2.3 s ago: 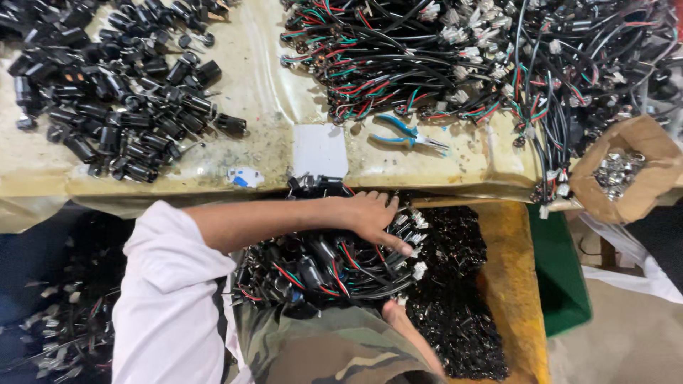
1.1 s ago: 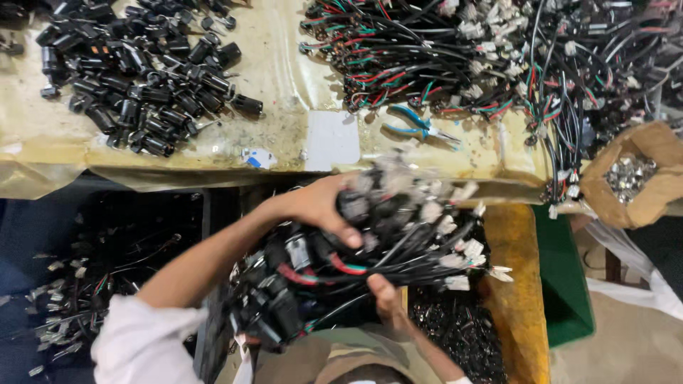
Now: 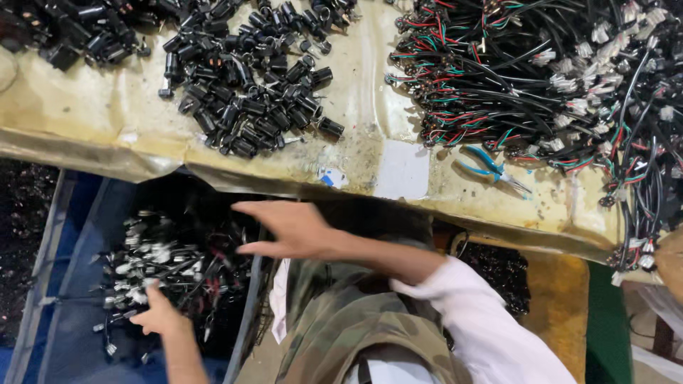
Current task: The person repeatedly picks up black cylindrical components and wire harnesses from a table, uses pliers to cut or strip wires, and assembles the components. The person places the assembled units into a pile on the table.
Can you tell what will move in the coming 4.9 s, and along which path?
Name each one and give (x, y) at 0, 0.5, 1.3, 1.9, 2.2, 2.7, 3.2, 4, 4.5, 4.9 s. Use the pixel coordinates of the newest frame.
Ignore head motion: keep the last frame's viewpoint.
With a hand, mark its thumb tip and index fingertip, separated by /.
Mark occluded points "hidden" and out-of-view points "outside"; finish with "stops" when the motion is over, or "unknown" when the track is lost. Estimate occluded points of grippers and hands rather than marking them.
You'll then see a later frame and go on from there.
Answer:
blue-handled pliers: (494, 172) (486, 164) (479, 119) (478, 120) (488, 117) (489, 104) (458, 86) (411, 60) (434, 157) (411, 179)
heap of black cylindrical switches: hidden outside outside (283, 20) (265, 28) outside (299, 34) stops
black cylindrical switch: hidden hidden hidden hidden hidden hidden hidden (410, 119) (402, 123) (397, 173)
black wire harness with white plug: hidden hidden hidden hidden hidden hidden hidden (474, 70) (498, 80) (485, 122)
left hand: (156, 274)/(141, 295) (237, 171)/(199, 159) outside outside outside outside (419, 69)/(419, 8) (397, 133)/(410, 113) (414, 141)/(408, 114) (409, 185)/(395, 162)
right hand: (248, 251)/(241, 205) (458, 179)/(494, 153) (473, 103)/(495, 95) (467, 95)/(485, 89) (476, 85)/(491, 80) (482, 82)/(497, 84) (467, 92)/(474, 72) (429, 67)/(442, 48) (433, 160)/(439, 153) (415, 186)/(416, 167)

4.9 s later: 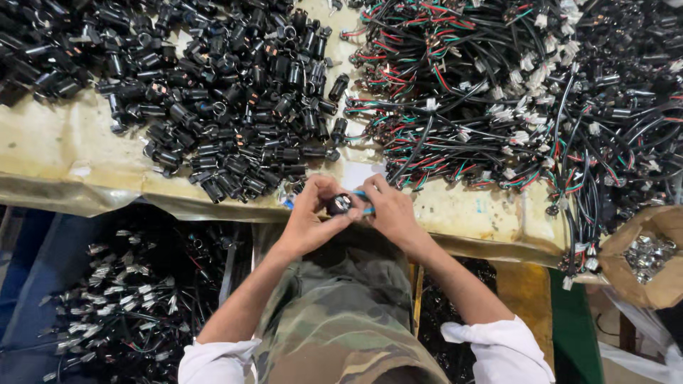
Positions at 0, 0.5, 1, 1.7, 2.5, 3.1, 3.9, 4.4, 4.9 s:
blue-handled pliers: (365, 203) (420, 258) (476, 289) (476, 271) (350, 213) (364, 207) (392, 244) (453, 270) (398, 158)
black cylindrical switch: (339, 203) (355, 250) (374, 289) (390, 288) (303, 279) (303, 279) (303, 279) (303, 279) hidden
black wire harness with white plug: (416, 151) (395, 179) (402, 231) (413, 234) (358, 283) stops
black cylindrical switch: (338, 130) (338, 130) (338, 130) (338, 130) (332, 130) (333, 184) (360, 257) (385, 278) (305, 282)
black wire harness with white plug: hidden hidden hidden hidden (397, 166) (404, 167) (394, 196) (410, 216) (358, 284)
left hand: (352, 213)/(337, 192) (369, 267)/(363, 250) (388, 297)/(384, 282) (406, 312)/(399, 295) (340, 156)/(331, 155) (349, 193)/(337, 172) (377, 263)/(373, 250) (399, 302)/(391, 286) (305, 297)/(320, 277)
right hand: (365, 211)/(365, 193) (394, 244)/(394, 241) (459, 312)/(433, 288) (492, 280)/(451, 285) (353, 208)/(357, 199) (368, 217)/(362, 196) (367, 243)/(383, 236) (469, 279)/(434, 279) (399, 150)/(405, 142)

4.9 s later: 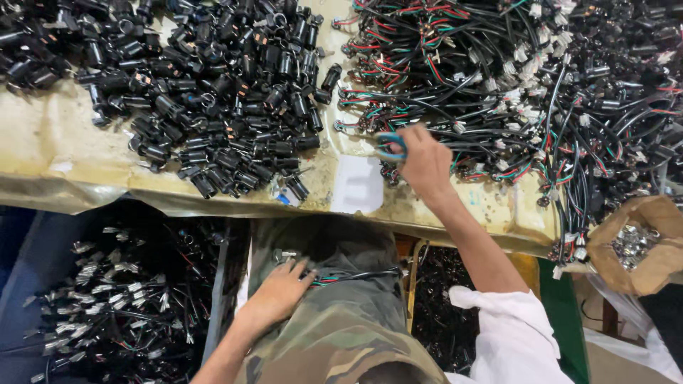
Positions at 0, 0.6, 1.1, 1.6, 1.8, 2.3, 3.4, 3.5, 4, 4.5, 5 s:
blue-handled pliers: (393, 147) (444, 89) (351, 187) (364, 193) (429, 206) (411, 244) (453, 93) (412, 117) (402, 171) (360, 186) (371, 191)
black cylindrical switch: hidden hidden (306, 65) (338, 157) (349, 199) (358, 250) (306, 271) (305, 271) (296, 273) (296, 273) hidden
black wire harness with white plug: (427, 133) (417, 99) (425, 127) (420, 146) (438, 145) (371, 185) (365, 274) (359, 273) stops
black cylindrical switch: hidden hidden hidden hidden (296, 184) (296, 184) (296, 184) (296, 184) (296, 181) (328, 180) (331, 210)
left hand: (299, 288)/(314, 267) (319, 259)/(329, 241) (321, 98)/(320, 90) (364, 165)/(347, 149) (368, 218)/(366, 204) (371, 259)/(365, 244) (319, 277)/(325, 255) (317, 254)/(324, 234) (294, 193)/(309, 168) (341, 196)/(330, 171) (328, 203)/(346, 206)
right hand: (393, 139)/(400, 130) (427, 83)/(431, 73) (356, 195)/(353, 175) (360, 199)/(362, 180) (382, 208)/(390, 199) (392, 257)/(390, 233) (414, 110)/(425, 110) (407, 113)/(420, 110) (399, 169)/(396, 160) (359, 198)/(358, 181) (363, 184)/(375, 176)

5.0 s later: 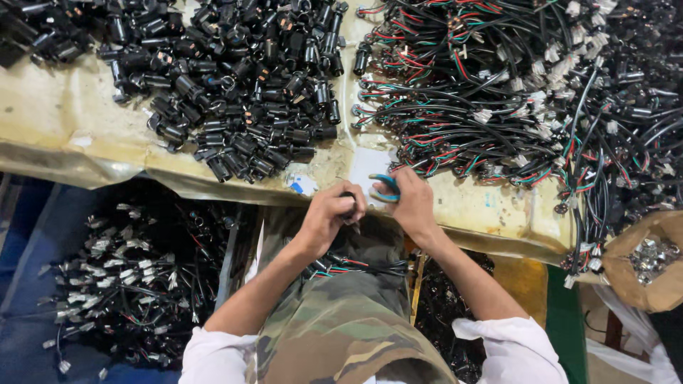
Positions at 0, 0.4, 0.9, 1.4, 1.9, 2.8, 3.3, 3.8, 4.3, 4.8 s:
blue-handled pliers: (386, 189) (505, 229) (422, 214) (476, 258) (430, 131) (416, 192) (429, 179) (633, 180) (384, 205) (378, 214)
black cylindrical switch: (348, 206) (372, 225) (380, 226) (396, 265) (290, 161) (305, 259) (305, 259) hidden hidden hidden
black wire harness with white plug: (438, 155) (463, 160) (414, 180) (421, 208) (330, 96) (366, 264) (366, 264) (366, 264) hidden hidden
black cylindrical switch: hidden hidden hidden hidden hidden (298, 147) (347, 160) (348, 190) (354, 189) (345, 190)
black wire harness with white plug: hidden hidden hidden hidden hidden hidden (466, 149) (534, 130) (386, 154) (382, 158)
left hand: (345, 199)/(362, 203) (387, 237)/(392, 219) (392, 239)/(391, 225) (405, 266)/(395, 252) (316, 169)/(325, 139) (298, 160)/(307, 131) (342, 161)/(351, 142) (349, 176)/(354, 191) (349, 177)/(358, 180) (338, 170)/(350, 175)
right hand: (379, 182)/(392, 174) (451, 214)/(456, 203) (403, 225)/(413, 213) (486, 266)/(448, 264) (419, 131)/(439, 127) (425, 198)/(415, 178) (416, 185)/(432, 174) (567, 153)/(565, 155) (358, 208)/(369, 204) (361, 201)/(366, 202)

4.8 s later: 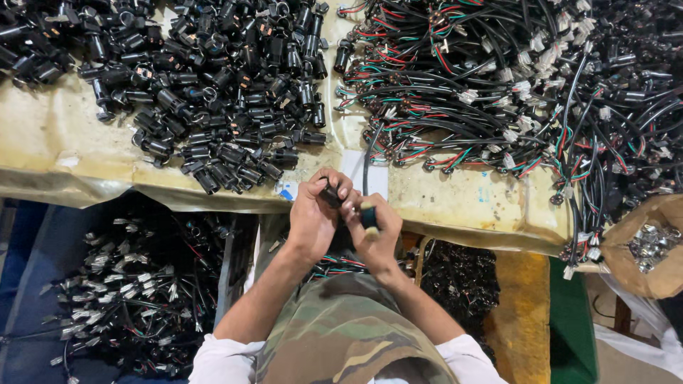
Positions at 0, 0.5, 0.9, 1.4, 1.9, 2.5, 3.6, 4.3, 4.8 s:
blue-handled pliers: (368, 218) (423, 210) (437, 212) (387, 250) (450, 264) (494, 123) (382, 244) (443, 236) (392, 173)
black cylindrical switch: (332, 196) (340, 206) (355, 219) (353, 258) (378, 291) (304, 261) hidden hidden hidden
black wire harness with white plug: (368, 162) (371, 175) (376, 177) (364, 197) (384, 222) (363, 270) (370, 280) hidden hidden
black cylindrical switch: hidden hidden (312, 138) (312, 138) (312, 138) (312, 138) (354, 250) (377, 269) (313, 260)
black wire harness with white plug: hidden hidden hidden hidden hidden (474, 118) (379, 173) (402, 197) (362, 263)
left hand: (323, 177)/(336, 181) (364, 215)/(348, 205) (374, 238)/(374, 217) (363, 271)/(363, 256) (395, 304)/(385, 292) (316, 274)/(327, 252) (365, 267)/(373, 246) (386, 287)/(381, 272) (318, 250)/(329, 235)
right hand: (351, 206)/(356, 206) (407, 211)/(408, 211) (413, 223)/(415, 217) (368, 257)/(364, 242) (471, 292)/(430, 290) (471, 120)/(472, 121) (370, 262)/(367, 247) (455, 241)/(428, 252) (368, 162)/(371, 154)

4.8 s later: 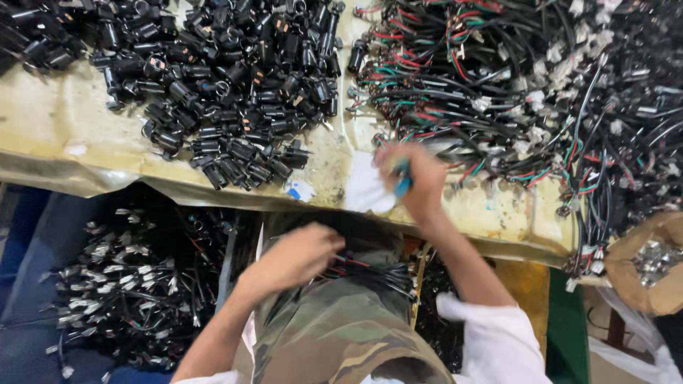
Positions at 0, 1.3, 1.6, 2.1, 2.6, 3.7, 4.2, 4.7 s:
blue-handled pliers: (403, 177) (407, 193) (402, 246) (480, 272) (464, 189) (373, 204) (493, 262) (419, 259)
black cylindrical switch: hidden (340, 220) (364, 246) (378, 279) (317, 287) (312, 263) hidden hidden
black wire harness with white plug: hidden (431, 162) (364, 162) (384, 211) (384, 268) (373, 274) (373, 274) hidden
black cylindrical switch: hidden hidden hidden hidden hidden (342, 192) (363, 227) (361, 258)
black wire harness with white plug: hidden hidden hidden hidden hidden (416, 167) (428, 187) (378, 197)
left hand: (325, 251)/(337, 236) (367, 237)/(359, 218) (381, 266)/(376, 251) (384, 285)/(381, 273) (344, 302)/(354, 294) (353, 205)/(349, 191) (375, 246)/(380, 226) (379, 274)/(376, 253)
right hand: (379, 165)/(383, 157) (392, 202)/(403, 191) (390, 257)/(392, 243) (475, 286)/(440, 274) (406, 195)/(408, 188) (375, 207)/(378, 191) (414, 264)/(438, 246) (389, 260)/(400, 247)

